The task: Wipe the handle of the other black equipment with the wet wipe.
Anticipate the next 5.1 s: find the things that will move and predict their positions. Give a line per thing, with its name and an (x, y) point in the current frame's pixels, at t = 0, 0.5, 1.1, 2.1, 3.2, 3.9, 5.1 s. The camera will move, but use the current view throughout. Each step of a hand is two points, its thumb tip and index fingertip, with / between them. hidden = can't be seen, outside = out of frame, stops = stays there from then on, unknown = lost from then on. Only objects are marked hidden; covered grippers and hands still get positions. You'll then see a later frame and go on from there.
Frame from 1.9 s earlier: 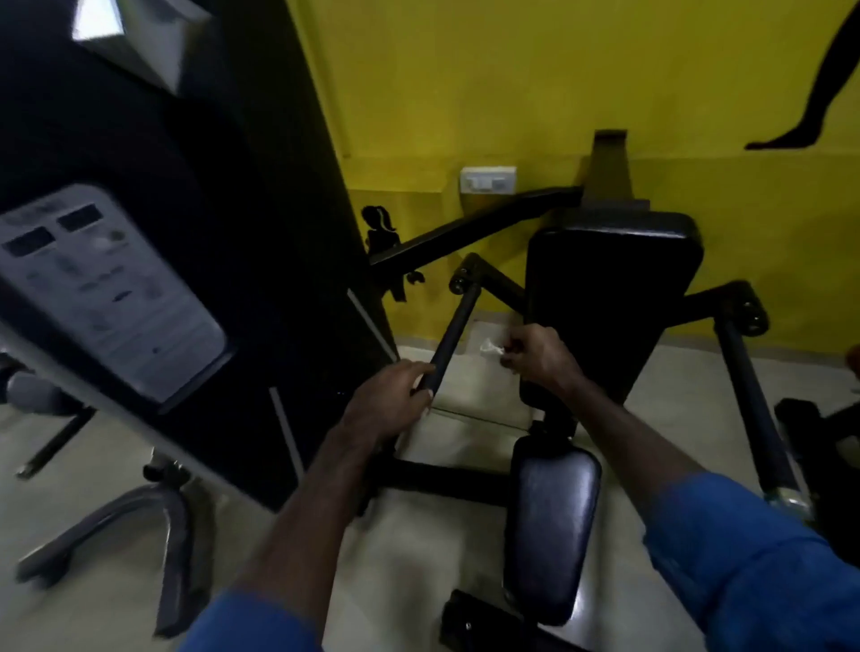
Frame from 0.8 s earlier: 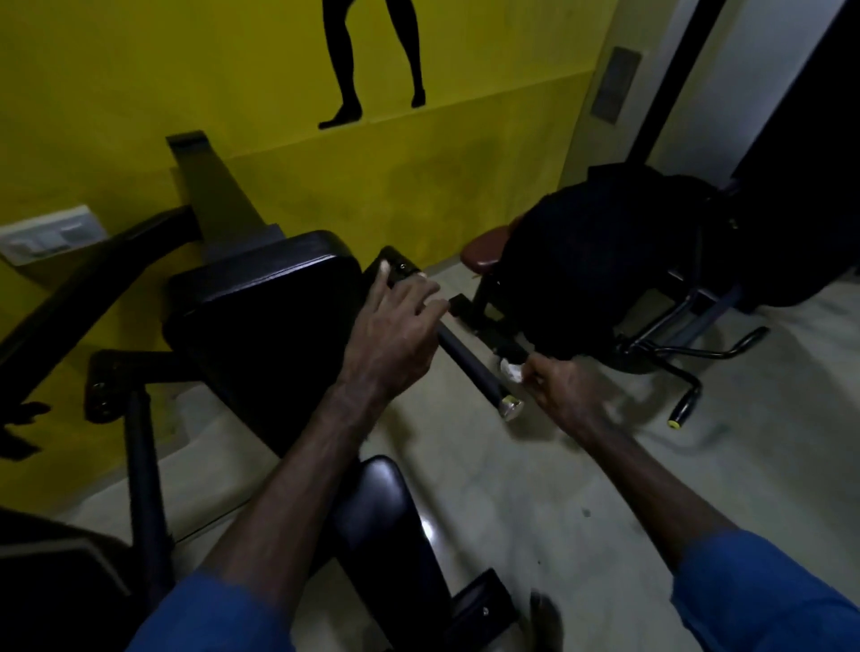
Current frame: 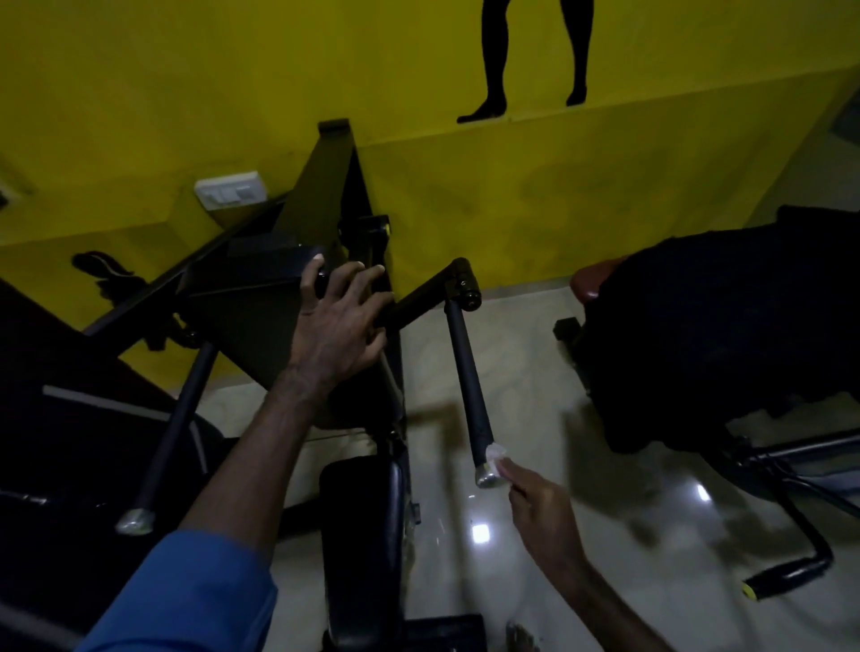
white wet wipe: (496, 456) (476, 459) (472, 477) (488, 463) (481, 486) (476, 411) (462, 386)
left hand: (383, 331)/(384, 292) (389, 332)/(383, 296) (386, 334)/(386, 294) (387, 307)/(374, 287) (382, 327)/(372, 312) (382, 319)/(377, 282) (379, 303)/(364, 273)
right hand: (518, 492)/(496, 458) (482, 474)/(475, 478) (487, 473)/(474, 473) (505, 465)/(495, 462) (487, 492)/(493, 492) (488, 428)/(473, 415) (466, 383)/(468, 383)

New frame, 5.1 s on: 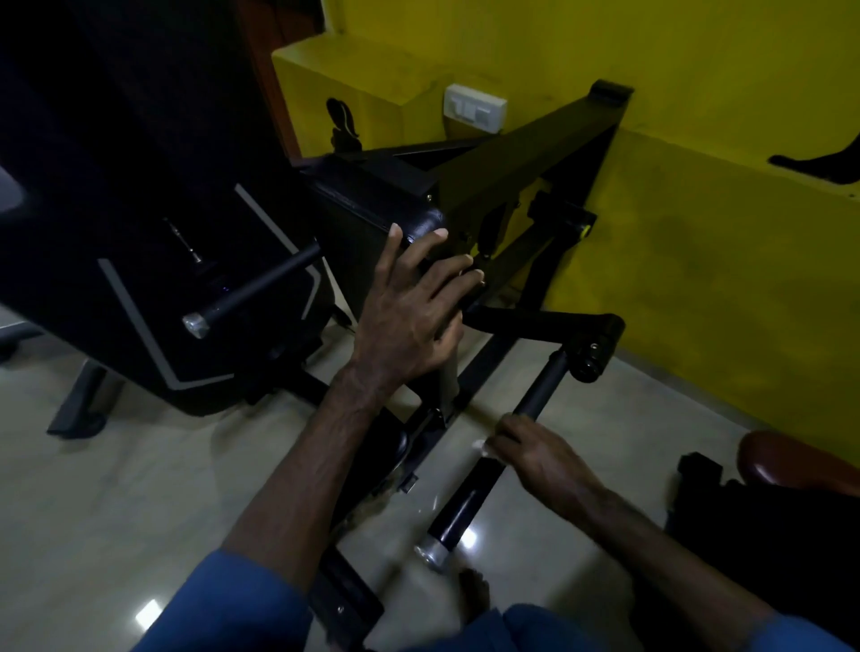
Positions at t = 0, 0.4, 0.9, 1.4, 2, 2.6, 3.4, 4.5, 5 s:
white wet wipe: (485, 448) (474, 461) (486, 515) (487, 505) (455, 486) (519, 451) (497, 428) (499, 424) (531, 438)
right hand: (489, 449)/(495, 450) (489, 476)/(481, 462) (486, 518)/(483, 517) (473, 515)/(466, 500) (459, 510)/(449, 497) (525, 452)/(520, 441) (525, 432)/(500, 427) (520, 434)/(510, 417) (522, 447)/(522, 440)

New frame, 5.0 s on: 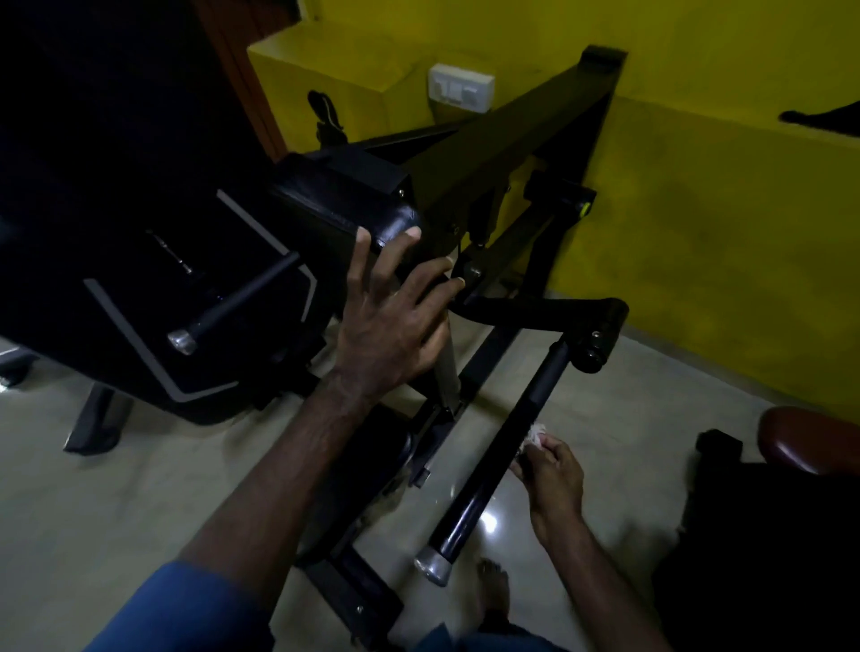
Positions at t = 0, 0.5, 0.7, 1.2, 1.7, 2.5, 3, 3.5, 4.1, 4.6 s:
white wet wipe: (533, 436) (482, 448) (502, 416) (544, 413) (545, 398) (522, 381) (530, 373) (528, 380) (561, 380) (550, 397)
left hand: (444, 314)/(448, 276) (442, 311)/(442, 279) (442, 311)/(440, 279) (444, 307)/(443, 274) (443, 307)/(445, 275) (442, 305)/(450, 251) (447, 283)/(443, 238) (435, 285)/(442, 244) (436, 320)/(467, 288) (444, 328)/(479, 298)
right hand: (525, 446)/(525, 438) (499, 451)/(492, 429) (505, 438)/(499, 418) (537, 424)/(537, 413) (549, 407)/(549, 397) (529, 379)/(521, 381) (534, 365)/(529, 371) (553, 388)/(531, 381) (564, 384)/(563, 383) (547, 390)/(543, 378)

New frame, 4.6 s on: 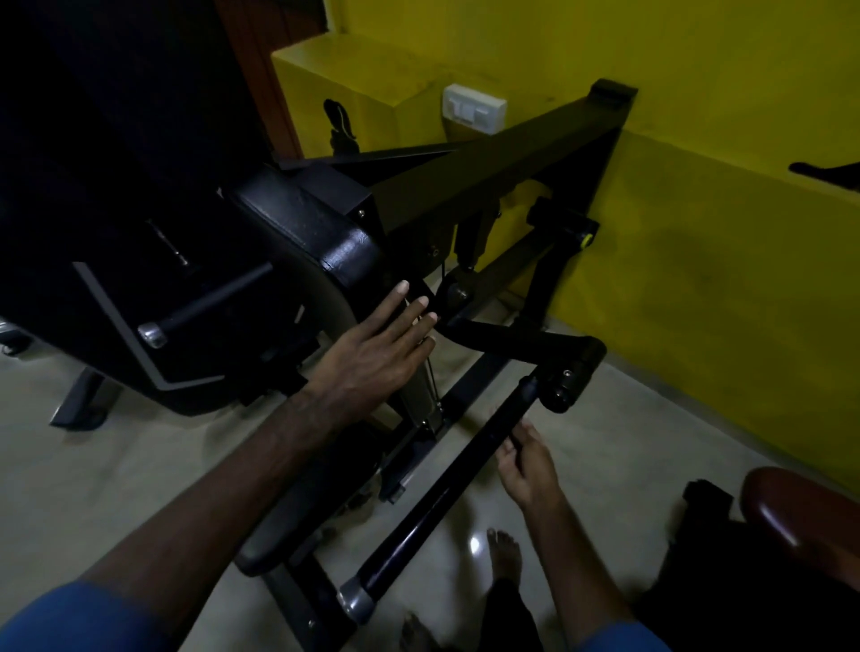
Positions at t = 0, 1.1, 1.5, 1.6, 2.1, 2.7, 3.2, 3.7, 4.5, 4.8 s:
white wet wipe: (515, 433) (524, 368) (484, 411) (452, 439) (228, 396) (162, 354) (154, 335) (150, 339) (153, 336) (153, 331)
left hand: (398, 354)/(439, 326) (405, 351)/(419, 331) (402, 405)/(412, 390) (375, 430)/(382, 409) (99, 508)/(115, 457) (27, 360)/(67, 334) (189, 286)/(215, 280) (214, 295)/(239, 302) stops
right hand: (512, 425)/(510, 411) (492, 354)/(487, 352) (472, 410)/(476, 412) (445, 425)/(449, 433) (233, 386)/(231, 381) (164, 356)/(163, 354) (149, 349)/(147, 349) (139, 340)/(138, 341) (143, 333)/(163, 336) (140, 325)/(159, 334)

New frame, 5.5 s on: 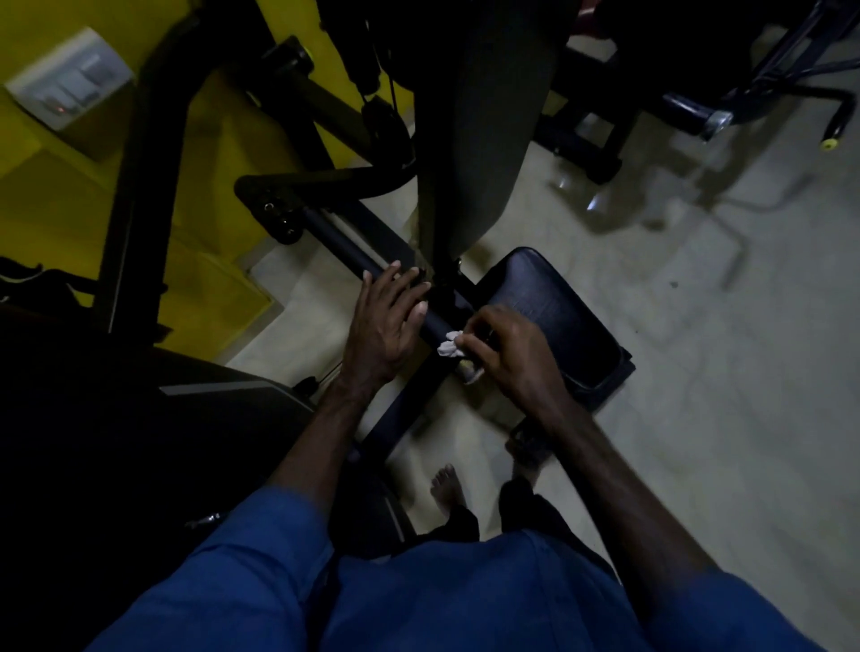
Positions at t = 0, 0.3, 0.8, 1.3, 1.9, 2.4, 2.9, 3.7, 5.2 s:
white wet wipe: (451, 345) (442, 348) (449, 332) (457, 328) (427, 351) (445, 314) (430, 347) hidden (374, 298)
left hand: (417, 300)/(421, 283) (397, 291)/(383, 267) (400, 289)/(377, 264) (398, 290)/(377, 264) (391, 290)/(378, 264) (393, 287)/(371, 260) (387, 287)/(360, 261) (370, 275)/(348, 255) (351, 274)/(341, 249)
right hand: (463, 337)/(470, 337) (452, 338)/(454, 338) (454, 323)/(455, 325) (460, 343)/(459, 345) (433, 333)/(418, 348) (444, 320)/(435, 319) (446, 320)/(421, 330) (434, 336)/(414, 337) (381, 301)/(372, 304)

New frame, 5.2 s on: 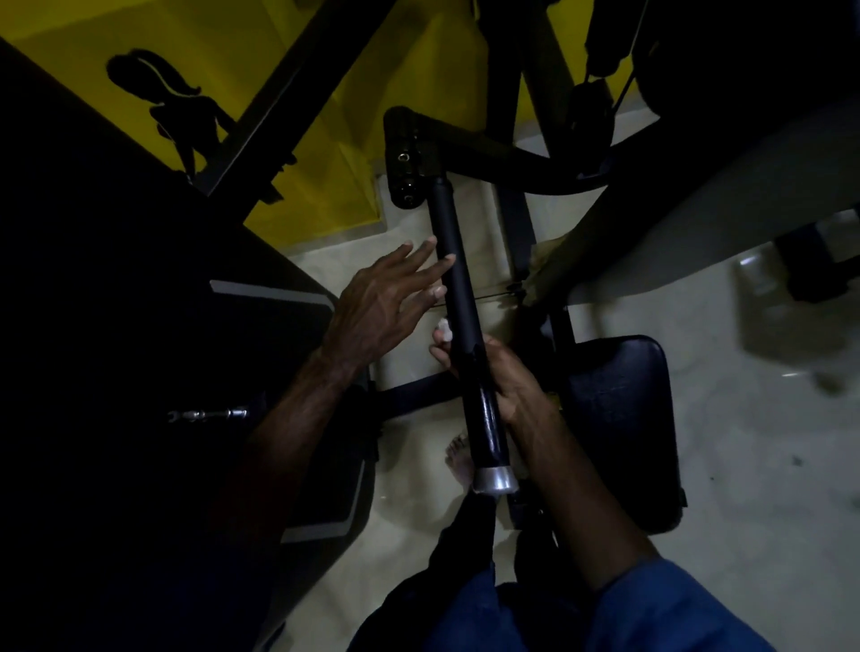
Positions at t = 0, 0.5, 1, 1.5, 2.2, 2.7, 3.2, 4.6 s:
white wet wipe: (445, 329) (451, 342) (474, 353) hidden hidden (453, 314) (478, 290) (475, 272)
left hand: (438, 288)/(445, 254) (440, 286)/(446, 251) (444, 289)/(446, 250) (441, 285)/(445, 248) (426, 214)/(414, 176) stops
right hand: (448, 340)/(440, 330) (476, 342)/(467, 333) (486, 358)/(480, 345) (468, 351)/(452, 336) (463, 349)/(460, 336) (474, 338)/(458, 310) (476, 291)/(472, 290) (473, 284)/(471, 270)

